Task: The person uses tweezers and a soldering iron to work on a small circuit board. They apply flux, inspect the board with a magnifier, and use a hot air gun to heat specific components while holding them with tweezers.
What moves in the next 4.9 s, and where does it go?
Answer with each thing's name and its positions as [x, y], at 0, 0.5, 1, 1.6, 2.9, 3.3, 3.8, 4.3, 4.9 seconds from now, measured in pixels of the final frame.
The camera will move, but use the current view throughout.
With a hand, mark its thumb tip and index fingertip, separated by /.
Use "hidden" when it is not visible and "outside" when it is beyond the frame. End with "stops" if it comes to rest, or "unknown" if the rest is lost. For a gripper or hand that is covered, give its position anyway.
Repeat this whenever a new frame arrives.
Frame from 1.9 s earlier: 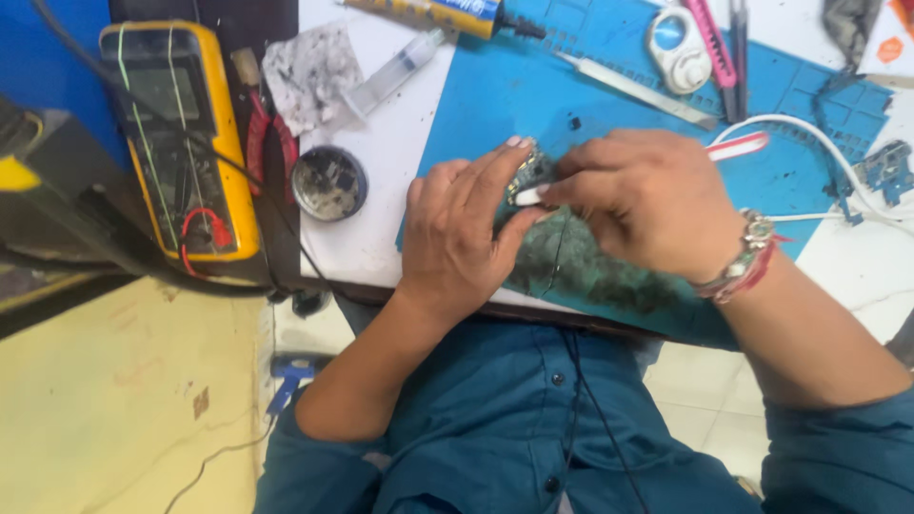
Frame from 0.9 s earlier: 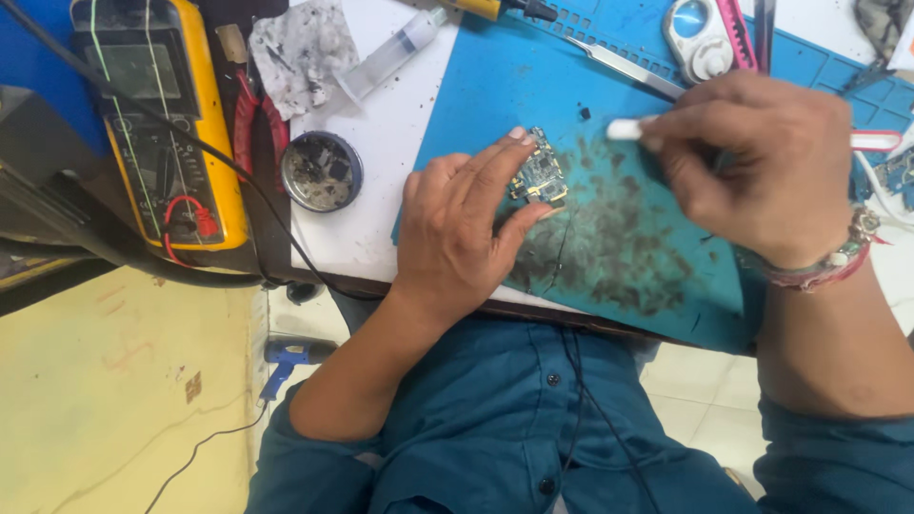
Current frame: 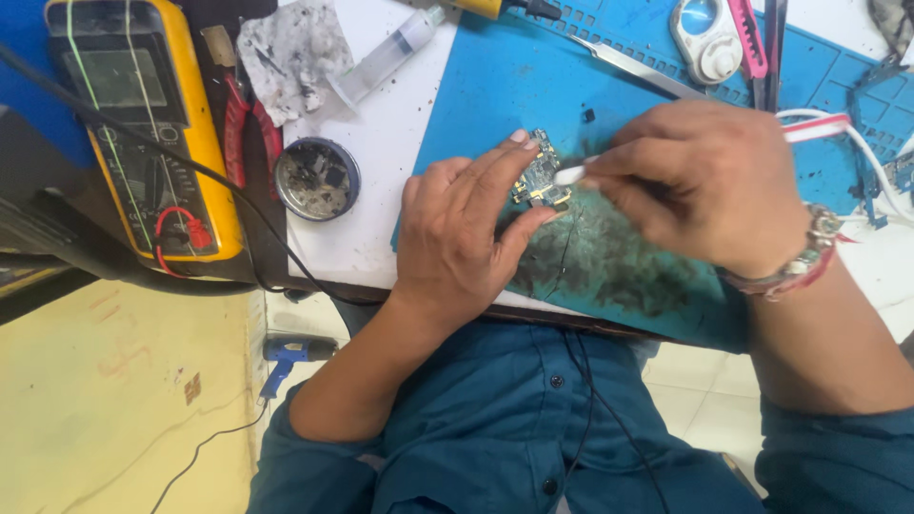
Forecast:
white and red toothbrush: [703, 148] [664, 169] [664, 174] [696, 175] [690, 191] [661, 206] [661, 215] [678, 215] [681, 217]
right hand: [585, 186]/[591, 172] [585, 195]/[572, 188] [585, 200]/[567, 193] [582, 198]/[578, 186] [579, 196]/[575, 187] [566, 207]/[564, 195] [560, 203]/[569, 194] [567, 206]/[575, 198] [564, 209]/[573, 199]

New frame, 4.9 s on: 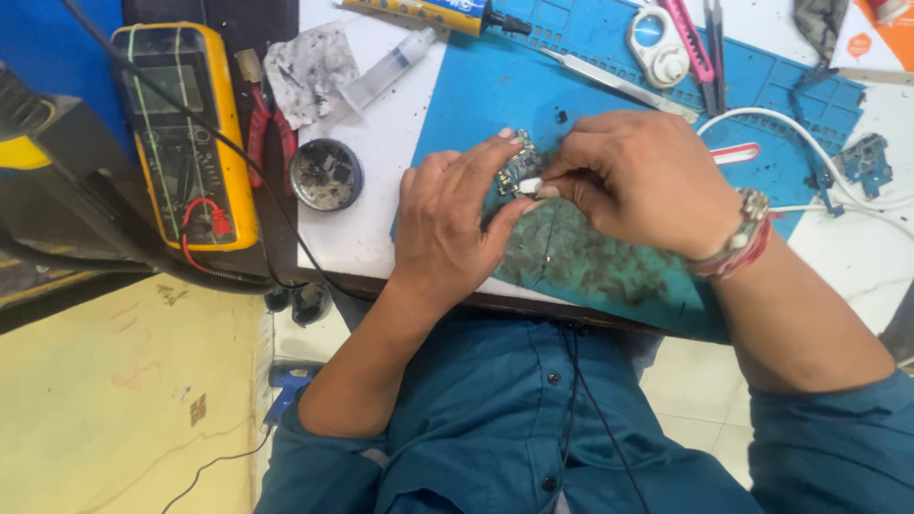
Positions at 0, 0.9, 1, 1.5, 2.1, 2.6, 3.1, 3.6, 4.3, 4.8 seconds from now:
white and red toothbrush: [638, 168] [712, 90] stops
silver metal tweezers: [623, 84] [623, 84] [578, 66] [643, 57] [680, 126] [618, 122] [697, 108] [673, 133] [655, 144] [654, 148]
right hand: [550, 187]/[556, 177] [670, 94]/[661, 74] [628, 105]/[617, 81] [654, 88]/[647, 85] [687, 122]/[645, 52] [606, 159]/[578, 106] [626, 108]/[617, 80] [593, 127]/[598, 116] [576, 159]/[586, 150] [576, 162]/[587, 155]

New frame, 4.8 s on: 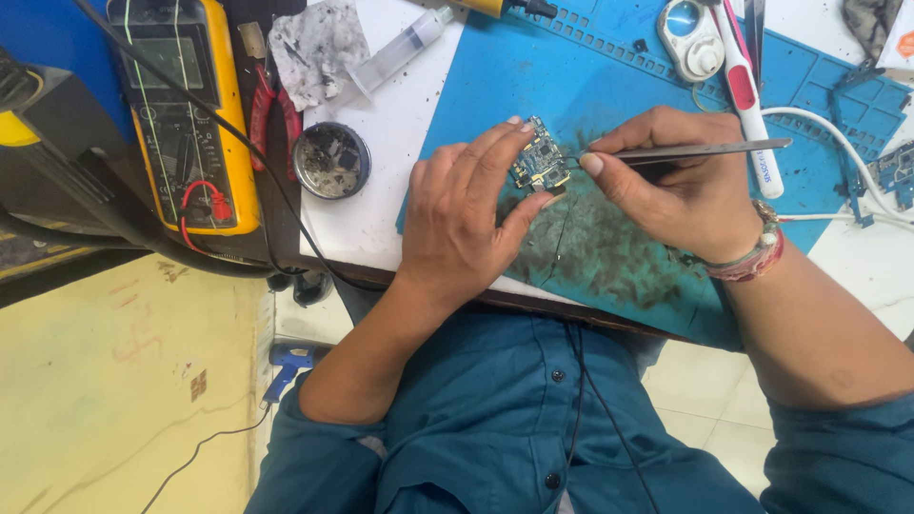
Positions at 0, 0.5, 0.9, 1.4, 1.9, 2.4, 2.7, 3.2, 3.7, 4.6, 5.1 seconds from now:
small circuit board: [541, 157] [540, 156] [540, 157] [542, 159] [536, 154] [536, 158] [532, 157] [529, 140] stops
silver metal tweezers: [678, 150] [677, 150] [677, 153] [693, 149] [663, 165] [681, 105] [692, 68] [647, 163] [615, 147] [699, 126] [702, 144]
white folding magnifier loupe: [691, 39] [691, 39] [691, 39] [691, 39] [691, 39] [691, 39] [694, 42] [559, 155] [564, 200] [518, 160] [546, 176]
left hand: [549, 201]/[526, 128] [549, 200]/[526, 128] [549, 201]/[526, 129] [550, 201]/[524, 129] [536, 218]/[535, 198] [567, 270]/[512, 254] [554, 237]/[530, 229] [582, 230]/[538, 139] [567, 207]/[549, 156] [516, 185]/[491, 127] [549, 200]/[538, 152]
right hand: [593, 161]/[604, 154] [590, 160]/[600, 149] [590, 164]/[598, 152] [600, 157]/[609, 141] [583, 202]/[587, 173] [737, 86]/[724, 92] [684, 83]/[716, 64] [602, 157]/[606, 112] [578, 181]/[574, 162] [663, 134]/[637, 144] [625, 121]/[627, 119]

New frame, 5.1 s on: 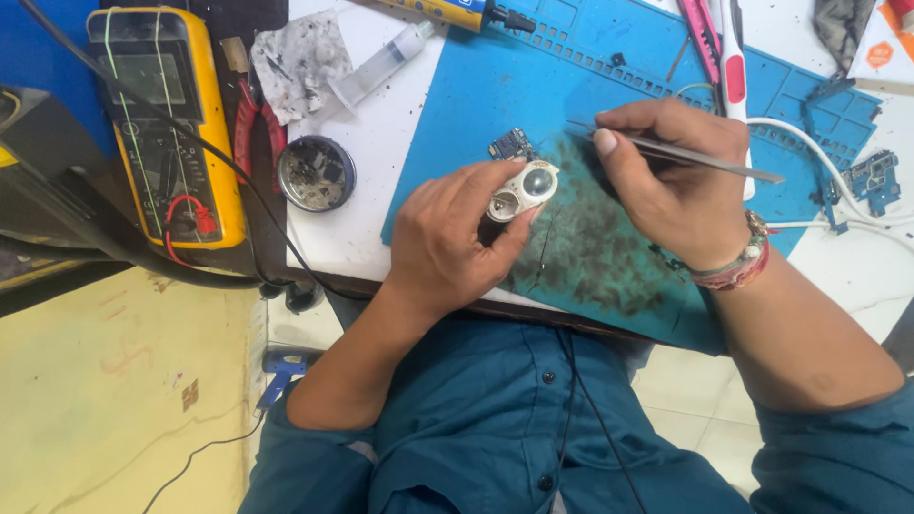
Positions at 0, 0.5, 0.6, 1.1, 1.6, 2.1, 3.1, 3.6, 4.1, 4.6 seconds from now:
silver metal tweezers: [683, 154] [670, 167] [669, 167] [661, 172] stops
right hand: [607, 131]/[609, 128] [584, 162]/[591, 156] [582, 162]/[591, 154] [574, 169]/[589, 156] [569, 172]/[581, 160] stops

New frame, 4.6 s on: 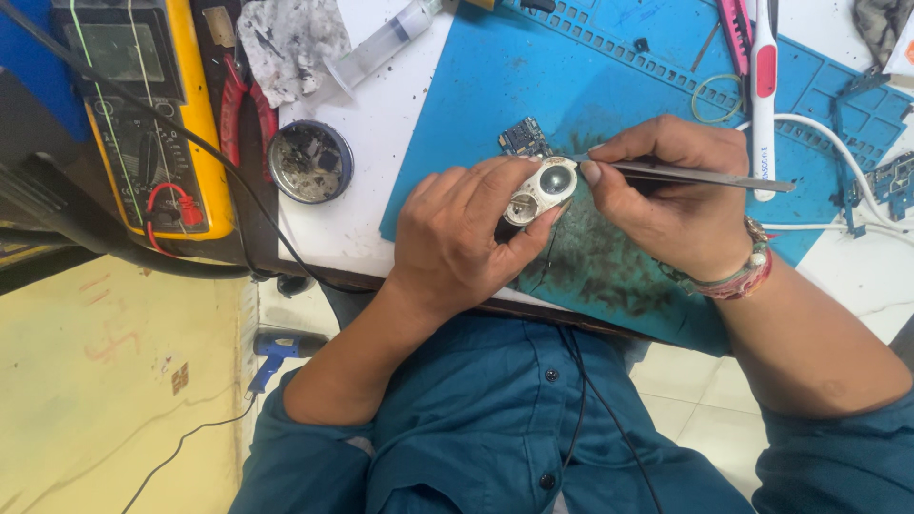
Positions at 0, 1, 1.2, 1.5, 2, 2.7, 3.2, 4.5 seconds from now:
small circuit board: [524, 141] [539, 166] [536, 164] [537, 166] [547, 168] stops
silver metal tweezers: [681, 174] [680, 171] [678, 172] [697, 155] [693, 151] [685, 162] stops
white folding magnifier loupe: [540, 191] [448, 117] stops
left hand: [556, 210]/[532, 161] [525, 203]/[511, 132] [540, 210]/[529, 140] [538, 217]/[535, 134] [554, 202]/[541, 135] [549, 197]/[535, 169] stops
right hand: [588, 167]/[602, 157] [592, 167]/[606, 157] [591, 166]/[604, 157] [608, 145]/[612, 135] [606, 148]/[617, 130] [598, 159]/[612, 147] [599, 157]/[610, 147] [599, 152]/[613, 143]

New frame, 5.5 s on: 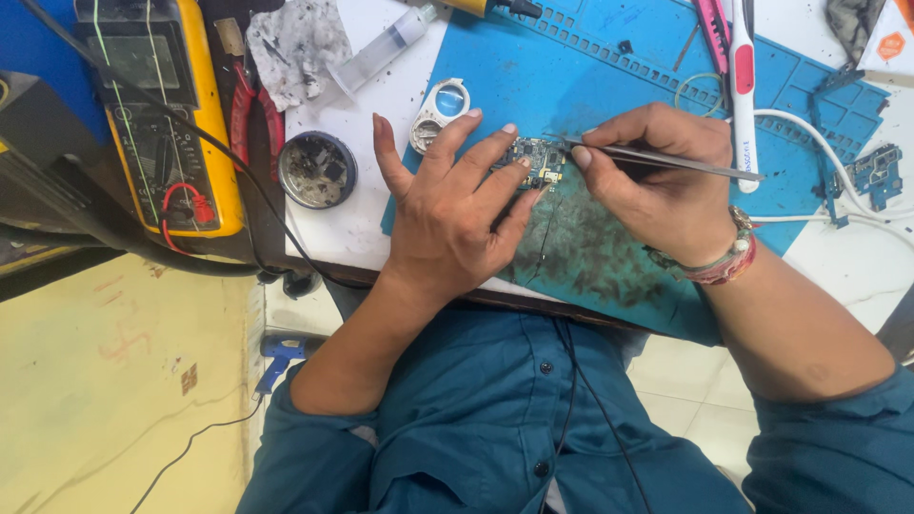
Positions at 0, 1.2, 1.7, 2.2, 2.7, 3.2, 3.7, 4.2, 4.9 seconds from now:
silver metal tweezers: [661, 158] [662, 157] [662, 158] [663, 141] [682, 143] [670, 153] stops
left hand: [538, 191]/[524, 165] [536, 191]/[523, 164] [537, 190]/[524, 165] [553, 201]/[492, 140] [532, 205]/[532, 139] [532, 197]/[526, 162] stops
right hand: [583, 150]/[597, 142] [582, 149]/[596, 140] [583, 149]/[594, 140] [592, 135]/[608, 119] [601, 149]/[608, 139] [596, 160]/[604, 151] stops

